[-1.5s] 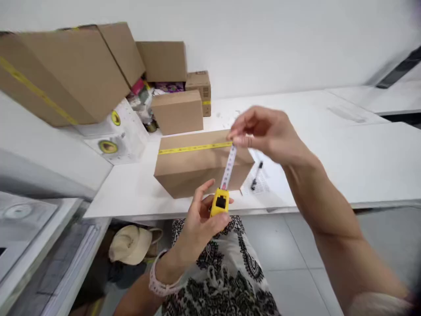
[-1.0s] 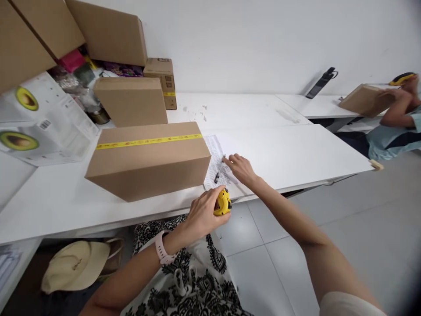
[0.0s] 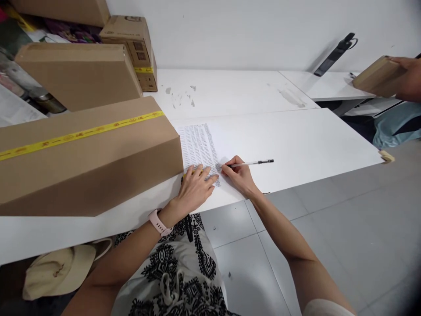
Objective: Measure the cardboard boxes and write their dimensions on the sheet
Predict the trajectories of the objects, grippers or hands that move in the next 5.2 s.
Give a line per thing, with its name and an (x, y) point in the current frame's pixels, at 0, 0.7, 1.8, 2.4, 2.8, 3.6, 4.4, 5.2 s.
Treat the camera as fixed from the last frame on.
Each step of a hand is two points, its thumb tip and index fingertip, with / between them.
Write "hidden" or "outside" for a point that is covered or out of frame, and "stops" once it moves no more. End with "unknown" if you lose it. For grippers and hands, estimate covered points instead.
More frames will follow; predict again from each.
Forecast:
yellow tape measure: (200, 181) (201, 173) (201, 173) (201, 173) (201, 174) (202, 174) (201, 174) (192, 190)
right hand: (222, 165)/(227, 168) (222, 168)/(229, 172) (223, 166)/(231, 171) (224, 166)/(231, 170) (225, 166)/(231, 170) (225, 166)/(232, 170) (226, 166)/(232, 169) (233, 158)/(233, 158)

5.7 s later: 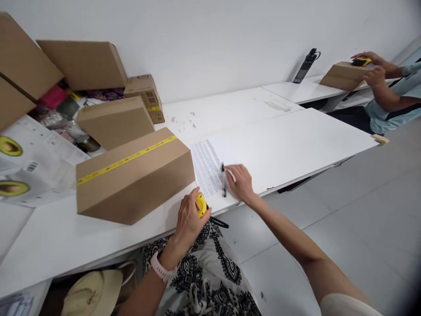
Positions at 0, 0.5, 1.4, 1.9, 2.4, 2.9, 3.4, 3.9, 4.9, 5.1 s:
cardboard box with yellow tape stripe: (135, 174) (135, 174) (132, 179) (127, 170) (137, 168) (135, 167) (137, 183) stops
yellow tape measure: (201, 205) (161, 264) (82, 238) (31, 206) (57, 180) (56, 180) (44, 180) (160, 271) (181, 235) (175, 234)
black and clear pen: (224, 180) (192, 204) stops
left hand: (206, 207)/(200, 187) (175, 264)/(156, 230) (96, 235)/(103, 217) (59, 190)/(71, 190) (72, 171)/(81, 173) (72, 171)/(80, 173) (64, 169)/(72, 173) (148, 248)/(159, 225) (159, 212)/(157, 191) (153, 212)/(155, 190)
right hand: (227, 174)/(220, 171) (168, 254)/(172, 244) (188, 166)/(192, 169) (171, 145)/(182, 150) (164, 138)/(177, 143) (164, 138)/(176, 143) (166, 139)/(176, 145) (133, 136)/(146, 133) (126, 149)/(137, 146) (127, 145)/(137, 145)

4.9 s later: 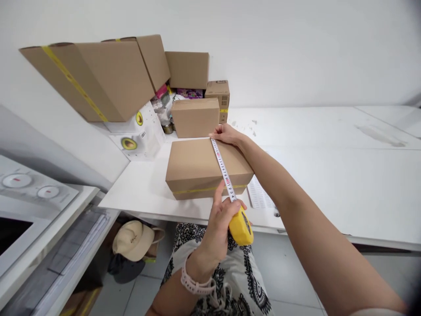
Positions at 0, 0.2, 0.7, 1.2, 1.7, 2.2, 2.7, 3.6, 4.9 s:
yellow tape measure: (241, 227) (235, 223) (220, 222) (227, 226) (232, 226) (223, 206) (151, 219) (187, 258) (237, 252)
left hand: (240, 198)/(226, 180) (235, 196)/(224, 179) (220, 194)/(218, 181) (228, 197)/(222, 183) (232, 196)/(225, 183) (223, 183)/(227, 182) (150, 202)/(152, 199) (199, 222)/(204, 229) (238, 218)/(239, 197)
right hand: (210, 137)/(216, 137) (211, 135)/(216, 136) (213, 136)/(216, 136) (210, 138)/(216, 136) (210, 138)/(216, 135) (211, 130)/(216, 135) (259, 167)/(253, 166) (246, 138)/(235, 129) (212, 148)/(213, 150)

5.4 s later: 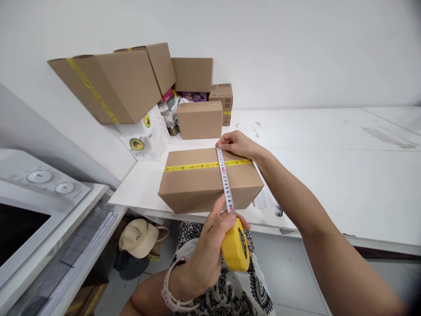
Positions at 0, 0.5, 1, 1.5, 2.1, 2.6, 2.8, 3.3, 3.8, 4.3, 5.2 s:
yellow tape measure: (236, 245) (232, 240) (266, 248) (276, 210) hidden hidden hidden hidden hidden hidden hidden
black and clear pen: (278, 209) (278, 209) (278, 209) (280, 195) (327, 195) (320, 194) (319, 194) (321, 193) stops
left hand: (237, 211)/(237, 193) (235, 211)/(237, 195) (280, 243)/(264, 209) (283, 212)/(287, 210) (274, 201)/(284, 197) stops
right hand: (216, 148)/(217, 149) (220, 139)/(222, 139) (292, 225)/(283, 215) (289, 187)/(284, 191) (295, 188)/(300, 193) (293, 192)/(299, 197) stops

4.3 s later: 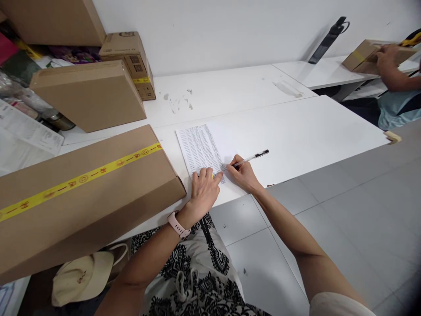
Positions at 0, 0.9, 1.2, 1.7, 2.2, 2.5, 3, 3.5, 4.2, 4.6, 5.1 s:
black and clear pen: (248, 160) (249, 158) (248, 158) (250, 157) (251, 156) (250, 157) (249, 156) (257, 159) (251, 157) stops
right hand: (228, 166)/(233, 169) (228, 165)/(233, 168) (228, 165)/(234, 168) (229, 165)/(234, 167) (230, 165)/(235, 167) (230, 165)/(234, 167) (231, 165)/(235, 167) (231, 159)/(236, 160) (231, 164)/(236, 166) stops

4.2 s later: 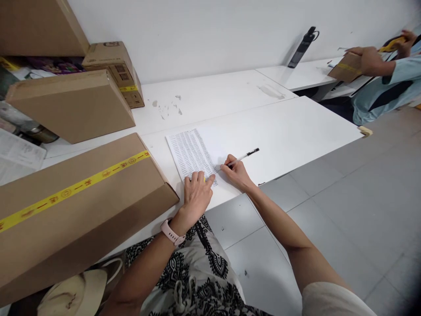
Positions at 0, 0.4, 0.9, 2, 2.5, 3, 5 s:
cardboard box with yellow tape stripe: (82, 211) (82, 211) (82, 211) (82, 211) (88, 201) (67, 187) (125, 199)
yellow tape measure: hidden hidden hidden (164, 261) (74, 309) hidden outside
black and clear pen: (240, 158) (239, 159) (239, 158) (199, 183) stops
left hand: (206, 186)/(213, 175) (206, 186)/(213, 175) (206, 187)/(213, 175) (169, 259)/(169, 241) (66, 296)/(71, 255) unknown
right hand: (222, 166)/(227, 169) (222, 167)/(227, 169) (222, 167)/(227, 169) (218, 174)/(215, 160) (165, 205)/(172, 181) (131, 213)/(132, 186) (160, 160)/(175, 167)

